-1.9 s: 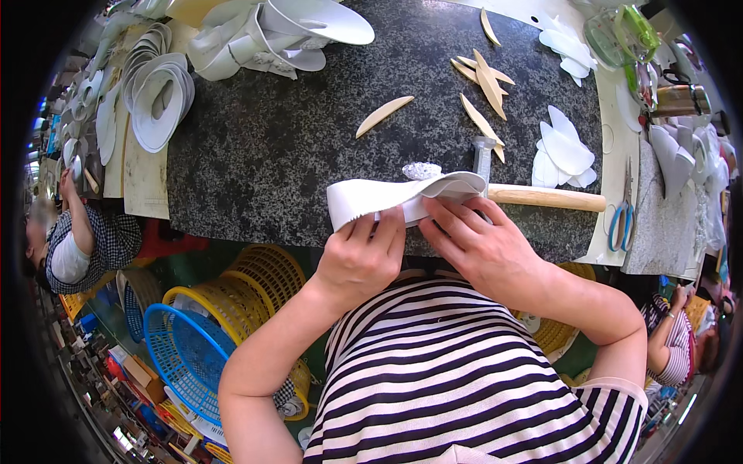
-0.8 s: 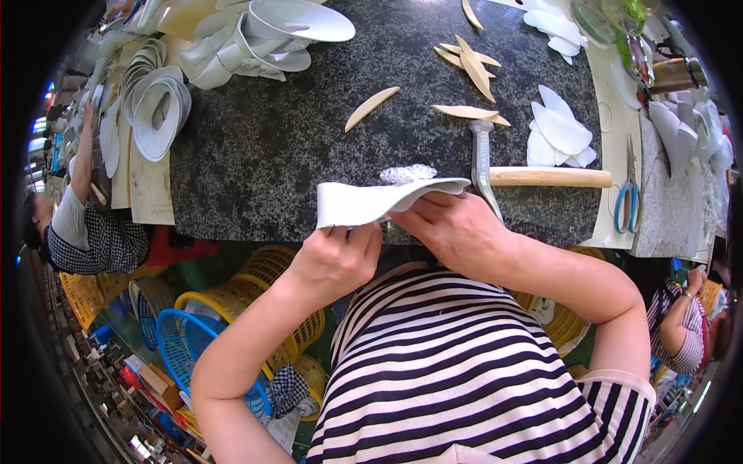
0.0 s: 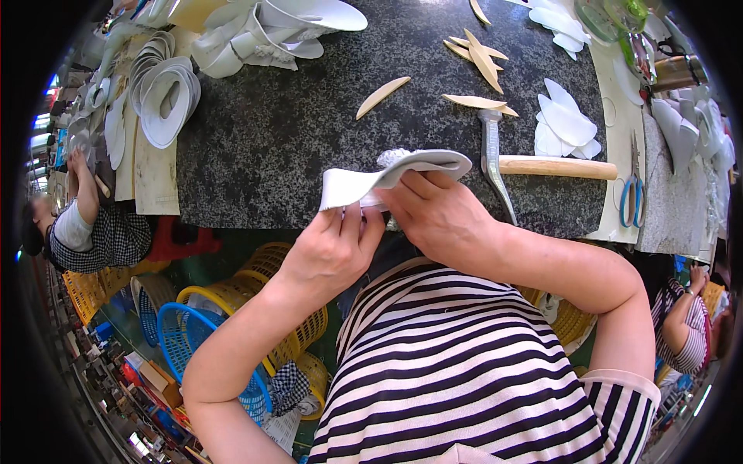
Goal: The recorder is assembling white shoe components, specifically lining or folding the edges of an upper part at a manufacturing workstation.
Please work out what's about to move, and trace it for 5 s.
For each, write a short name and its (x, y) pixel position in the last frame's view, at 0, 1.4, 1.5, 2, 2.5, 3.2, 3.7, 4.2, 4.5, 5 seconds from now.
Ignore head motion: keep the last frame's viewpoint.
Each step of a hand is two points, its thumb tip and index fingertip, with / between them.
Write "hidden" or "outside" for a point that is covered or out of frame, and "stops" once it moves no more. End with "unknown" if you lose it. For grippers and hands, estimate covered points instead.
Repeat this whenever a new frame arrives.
white shoe upper with sparkly bow: (392, 177) (377, 183) (378, 185) (379, 186) (380, 183) (390, 203) (362, 192) (361, 171) (362, 191) (348, 179)
left hand: (356, 232)/(362, 209) (355, 203)/(357, 179) (355, 203)/(356, 183) (358, 204)/(361, 188) (359, 205)/(368, 182) (365, 232)/(376, 208) (322, 251)/(325, 218) (329, 239)/(337, 202) (324, 244)/(329, 207) (323, 237)/(327, 197)
right hand: (406, 220)/(388, 192) (391, 229)/(378, 195) (390, 230)/(377, 195) (388, 230)/(379, 197) (401, 230)/(378, 197) (429, 240)/(411, 211) (408, 239)/(395, 218) (381, 234)/(356, 204) (379, 228)/(358, 202) (378, 230)/(366, 209)

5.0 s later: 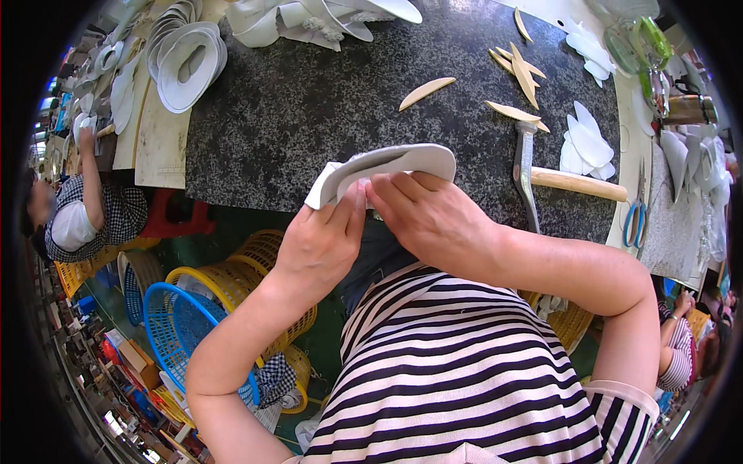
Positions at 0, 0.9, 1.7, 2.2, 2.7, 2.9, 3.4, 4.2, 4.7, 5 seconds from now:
white shoe upper with sparkly bow: (381, 169) (375, 172) (373, 167) (380, 120) (423, 102) (419, 120) (406, 147) (412, 140) (412, 147) (412, 149)
left hand: (347, 226)/(358, 185) (374, 219)/(383, 189) (374, 224)/(379, 194) (374, 191)/(363, 152) (404, 185)/(369, 130) (347, 160)/(358, 120) (378, 183)/(367, 118) (418, 201)/(424, 180) (398, 217)/(415, 195) (399, 210)/(413, 192)
right hand: (405, 225)/(395, 203) (429, 208)/(420, 182) (434, 208)/(419, 184) (412, 208)/(404, 185) (461, 121)/(438, 115) (467, 133)/(442, 127) (464, 186)/(436, 151) (436, 200)/(431, 179) (451, 209)/(432, 189) (443, 224)/(422, 189)

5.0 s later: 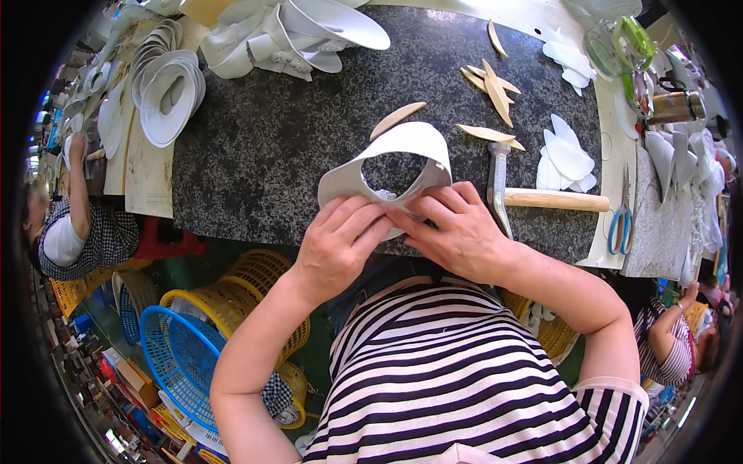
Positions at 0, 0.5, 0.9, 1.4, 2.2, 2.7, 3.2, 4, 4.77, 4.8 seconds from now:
white shoe upper with sparkly bow: (385, 176) (383, 184) (387, 182) (383, 175) (384, 193) (382, 177) (391, 169) (455, 130) (424, 133) (422, 129)
left hand: (375, 237)/(388, 219) (370, 247)/(382, 225) (388, 217)/(391, 194) (380, 229)/(388, 199) (359, 276)/(382, 247) (400, 261)/(419, 227) (416, 244)/(418, 200) (395, 208)/(399, 173) (418, 219)/(403, 200) (420, 214)/(400, 188)
right hand: (420, 248)/(396, 215) (415, 252)/(402, 226) (408, 230)/(404, 202) (410, 208)/(401, 193) (420, 280)/(397, 236) (451, 228)/(429, 198) (449, 197)/(422, 162) (462, 191)/(447, 190) (455, 160)/(433, 139) (458, 153)/(434, 127)

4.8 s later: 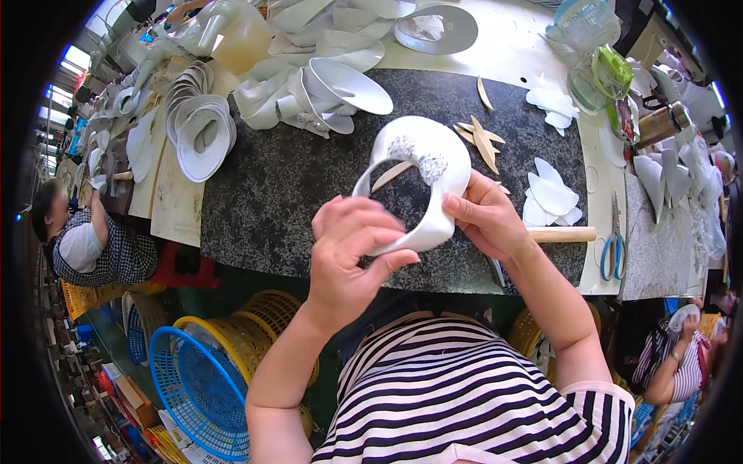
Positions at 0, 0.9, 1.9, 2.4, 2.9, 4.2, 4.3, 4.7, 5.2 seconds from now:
white shoe upper with sparkly bow: (416, 182) (392, 171) (410, 225) (398, 157) (349, 164) (344, 227) (347, 230) (321, 232) (217, 154)
left hand: (414, 250)/(398, 229) (382, 248)/(377, 237) (382, 214)/(394, 214) (371, 224)/(358, 175) (314, 199)/(330, 182) (266, 181)/(330, 169) (288, 192)/(327, 172) (295, 177)/(293, 159) (198, 143)/(191, 123)
right hand: (446, 200)/(428, 180) (422, 245)/(416, 229) (419, 194)/(410, 210) (426, 222)/(422, 206) (419, 226)/(412, 206) (394, 268)/(367, 261) (394, 279)/(364, 273) (379, 282)/(336, 270) (371, 217)/(356, 196)

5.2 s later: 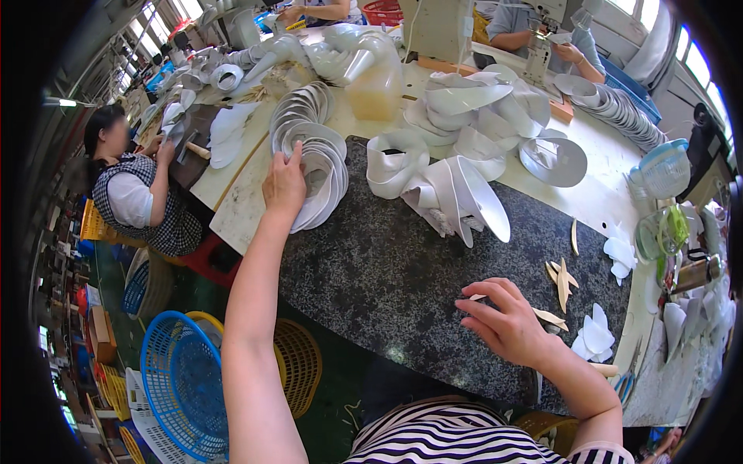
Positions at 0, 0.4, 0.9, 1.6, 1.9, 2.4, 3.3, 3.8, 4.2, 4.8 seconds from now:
white shoe upper with sparkly bow: (313, 188) (337, 218) (318, 179) (338, 201) stops
white shoe upper with sparkly bow: (476, 200) (476, 200) (476, 200) (486, 248) (506, 219) (539, 228) (488, 329) (481, 330) (479, 321) (479, 320)
nested white shoe uppers: (441, 204) (441, 204) (441, 204) (453, 259) (474, 238) (414, 182) (482, 208) stops
thin white toe lining piece: (597, 334) (597, 334) (597, 334) (597, 334) (597, 334) (597, 334) (599, 332) (485, 367) (483, 357) (483, 355)
left hand: (299, 168)/(299, 145) (307, 182)/(318, 161) (306, 163)/(308, 144) (454, 265)/(445, 220) (465, 229)/(456, 199) (406, 194)/(395, 156) (496, 387)/(512, 375) (467, 359)/(464, 361) (462, 354)/(451, 353) (464, 352)/(443, 352)
right hand: (465, 325)/(461, 305) (511, 331)/(510, 316) (495, 276)/(494, 263) (515, 282)/(511, 263) (537, 256)/(536, 239) (535, 298)/(540, 279) (597, 327)/(600, 329) (495, 372)/(499, 353) (505, 348)/(513, 343) (503, 346)/(512, 339)

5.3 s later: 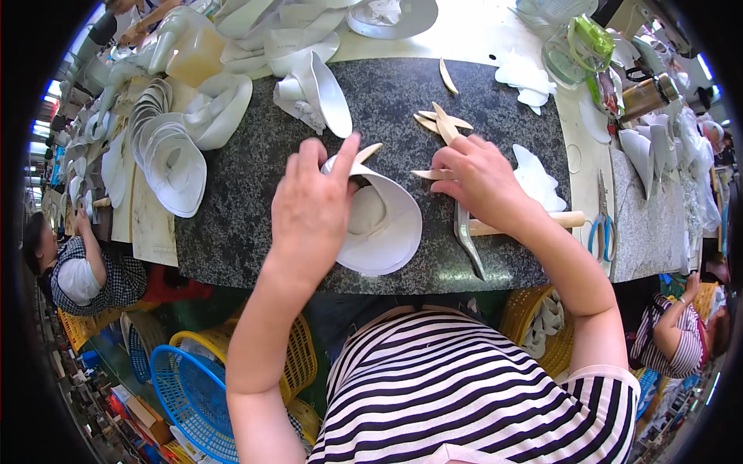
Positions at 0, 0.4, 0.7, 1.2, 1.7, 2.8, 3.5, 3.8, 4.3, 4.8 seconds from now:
white shoe upper with sparkly bow: (371, 218) (357, 222) (293, 178) (356, 212) (332, 284) (336, 305) (342, 302) (345, 290) (351, 292) (348, 302)
tan crescent-shaped strip: (366, 154) (361, 158) (358, 161) (361, 180) (366, 213) (372, 237) (372, 241) (385, 215) (392, 209) (394, 216)
left hand: (339, 186)/(348, 154) (305, 191)/(315, 170) (271, 214)/(269, 189) (294, 235)/(304, 193) (339, 245)/(339, 218) (364, 231)/(369, 219) (370, 233)/(371, 226) (357, 244)/(358, 237) (355, 235)/(355, 222) (356, 239)/(355, 217)
right hand: (438, 184)/(440, 172) (375, 175)/(360, 157) (376, 157)/(376, 155) (355, 183)/(358, 173) (351, 226)/(367, 219) (372, 231)/(353, 218) (359, 233)/(351, 221) (356, 222)/(360, 209) (358, 226)/(359, 210) (357, 230)/(357, 215)

